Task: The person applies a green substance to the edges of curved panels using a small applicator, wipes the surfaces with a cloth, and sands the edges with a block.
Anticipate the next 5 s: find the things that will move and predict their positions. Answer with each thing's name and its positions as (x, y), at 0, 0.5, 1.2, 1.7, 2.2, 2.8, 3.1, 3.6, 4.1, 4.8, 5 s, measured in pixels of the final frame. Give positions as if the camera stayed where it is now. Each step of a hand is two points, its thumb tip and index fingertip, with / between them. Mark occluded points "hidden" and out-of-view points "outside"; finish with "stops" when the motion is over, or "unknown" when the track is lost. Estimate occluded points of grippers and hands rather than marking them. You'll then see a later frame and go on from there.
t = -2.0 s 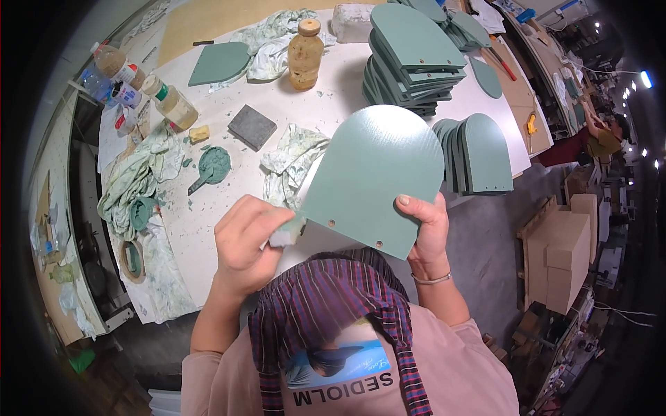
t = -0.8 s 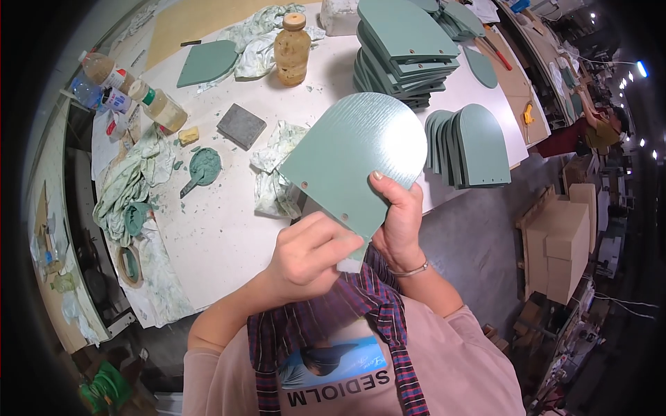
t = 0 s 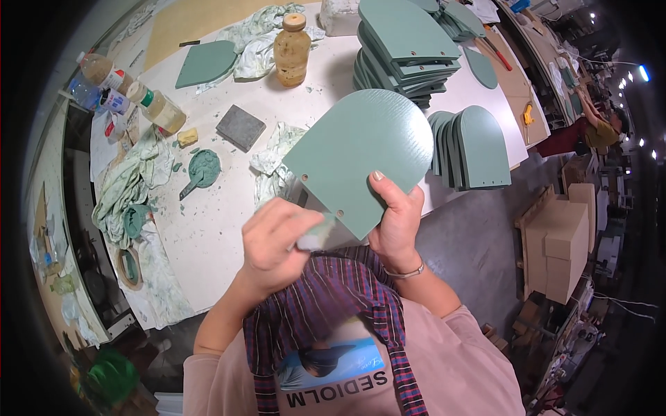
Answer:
green arched panel with two holes: (361, 159) (370, 171) (382, 165) (352, 177) (355, 175) (374, 171) (379, 187) (380, 201) stops
small green sanding sponge: (315, 235) (208, 193) (234, 158) stops
putty-coated metal applicator blade: (193, 184) (192, 184) (191, 184) (192, 184) (193, 187) (272, 239) (279, 240) (252, 223) (248, 213) (251, 211) (245, 210)
left hand: (304, 236)/(318, 217) (208, 201)/(207, 184) (189, 195)/(185, 179) (186, 195)/(186, 189) (188, 190)/(189, 185) (269, 243)/(269, 226) (278, 245)/(279, 230) (259, 232)/(253, 215) (256, 225)/(252, 207) (251, 217)/(248, 202) (247, 214)/(242, 199)
right hand: (377, 174)/(372, 159) (397, 178)/(383, 162) (399, 199)/(382, 172) (377, 205)/(359, 182) (369, 211)/(370, 175) (387, 212)/(387, 168) (399, 227)/(398, 178) (399, 243)/(397, 194) (400, 242)/(398, 199) (397, 239)/(391, 197) (397, 239)/(390, 200)

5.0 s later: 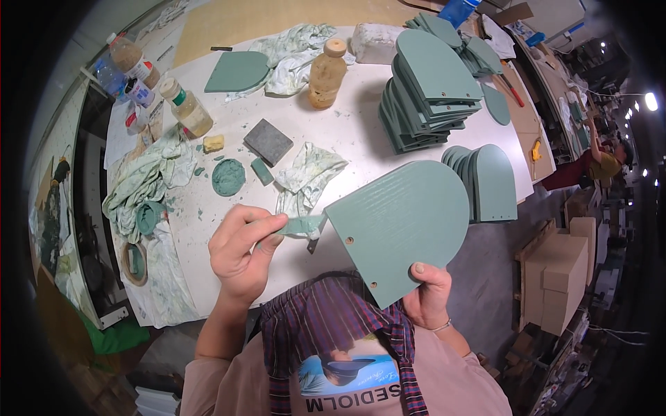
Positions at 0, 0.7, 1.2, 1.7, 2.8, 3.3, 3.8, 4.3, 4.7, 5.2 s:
putty-coated metal applicator blade: (292, 226) (302, 221) (302, 217) (301, 215) (218, 185) (217, 190) (216, 182) (214, 188) stops
left hand: (281, 229)/(281, 214) (289, 226)/(293, 220) (288, 220)/(293, 216) (287, 217)/(293, 214) (211, 186)/(211, 186) (212, 188)/(212, 189) (211, 184)/(210, 185) (208, 187)/(208, 190) (207, 190)/(207, 190) (215, 189)/(214, 189)
right hand: (416, 264)/(410, 228) (411, 265)/(403, 234) (408, 260)/(392, 238) (406, 256)/(385, 239) (412, 249)/(400, 227) (412, 248)/(400, 226) unknown

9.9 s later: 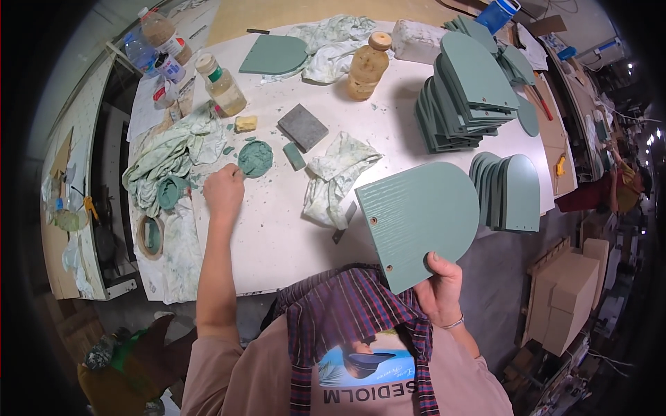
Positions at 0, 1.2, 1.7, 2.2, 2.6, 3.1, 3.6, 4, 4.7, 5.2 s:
green arched panel with two holes: hidden hidden (417, 220) (417, 220) (417, 220) (416, 220) (420, 223) (429, 231) stops
putty-coated metal applicator blade: (246, 168) (248, 165) (246, 163) (244, 166) (247, 166) (242, 177) (251, 165) (319, 213) (328, 217) (327, 213)
left hand: (241, 172)/(238, 174) (244, 169)/(242, 170) (242, 169)/(240, 170) (240, 169)/(236, 171) (239, 171)/(237, 171) (238, 174)/(241, 177) (244, 169)/(251, 164) (306, 220)/(303, 203) (316, 224)/(320, 211) (309, 222)/(323, 208)

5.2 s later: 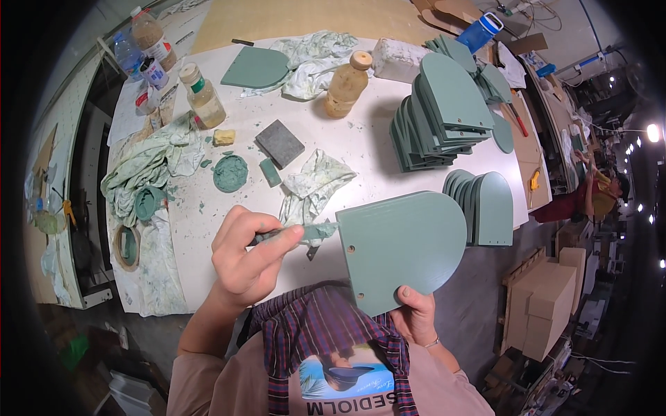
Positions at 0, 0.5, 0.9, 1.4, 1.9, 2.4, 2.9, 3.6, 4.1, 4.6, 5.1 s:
green arched panel with two holes: (400, 248) (398, 248) (423, 238) (420, 243) (418, 243) (416, 241) stops
putty-coated metal applicator blade: (303, 233) (298, 229) (305, 245) (320, 260) (319, 258) (321, 263) (319, 265) stops
left hand: (285, 240)/(299, 228) (280, 238)/(292, 225) (294, 249)/(298, 234) (307, 265)/(315, 251) (307, 264)/(317, 251) (309, 266)/(319, 253) (307, 268)/(317, 255) (309, 268)/(319, 254) (308, 274)/(315, 259) (306, 272)/(317, 260) (302, 271)/(315, 261)
right hand: (402, 287)/(398, 254) (403, 284)/(401, 251) (442, 266)/(447, 229) (449, 267)/(445, 226) (449, 266)/(439, 224) (448, 260)/(437, 218) (449, 259)/(434, 216) (448, 261)/(430, 215) stops

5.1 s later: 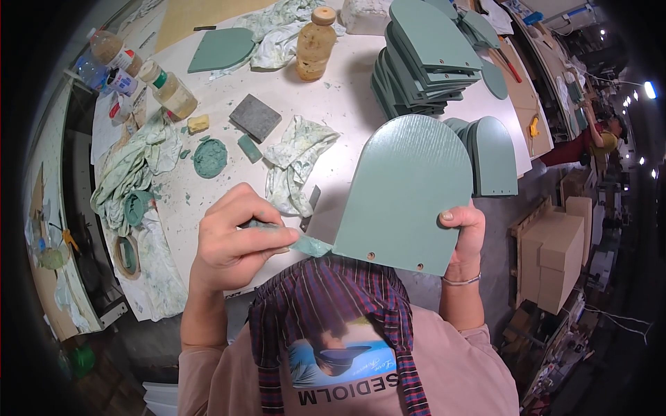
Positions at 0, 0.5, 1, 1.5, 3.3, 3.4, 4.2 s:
green arched panel with two holes: (406, 198) (407, 198) (406, 197) (406, 197) (385, 196) stops
putty-coated metal applicator blade: (299, 241) (300, 240) (298, 238) (299, 241) (293, 217) stops
left hand: (285, 247)/(294, 234) (287, 245)/(297, 234) (282, 241)/(296, 231) (288, 245)/(296, 232) (281, 222)/(284, 208) stops

